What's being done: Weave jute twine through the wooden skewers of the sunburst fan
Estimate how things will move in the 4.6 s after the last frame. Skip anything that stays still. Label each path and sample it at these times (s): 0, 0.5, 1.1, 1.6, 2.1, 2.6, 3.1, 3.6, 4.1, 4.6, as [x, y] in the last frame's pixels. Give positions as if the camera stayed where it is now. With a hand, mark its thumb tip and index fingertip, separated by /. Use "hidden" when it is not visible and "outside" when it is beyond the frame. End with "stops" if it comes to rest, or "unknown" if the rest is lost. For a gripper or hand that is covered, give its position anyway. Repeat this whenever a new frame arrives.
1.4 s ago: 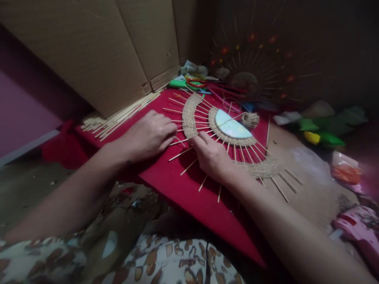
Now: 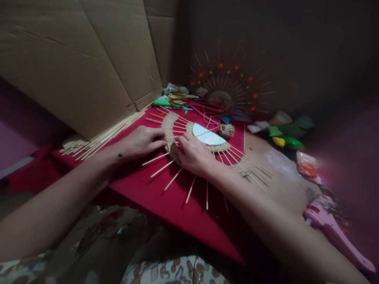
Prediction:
jute twine strand: [171, 143] [182, 148] [183, 150] [187, 149] [191, 154] [191, 154] [187, 155] [183, 155] [176, 163] [172, 169]
left hand: [169, 142]/[167, 144] [179, 153]/[175, 156] [179, 152]/[173, 155] [182, 158]/[178, 160] [183, 159]/[179, 160] [183, 159]/[180, 161] [182, 159]/[181, 160] [174, 154]/[172, 155] [169, 160]/[166, 162] [165, 167]/[161, 171]
right hand: [178, 148]/[176, 144] [190, 156]/[186, 148] [193, 158]/[186, 150] [203, 159]/[192, 152] [209, 158]/[202, 154] [210, 153]/[203, 153] [197, 157]/[192, 155] [199, 157]/[192, 156] [187, 161]/[185, 163] [183, 162]/[182, 163]

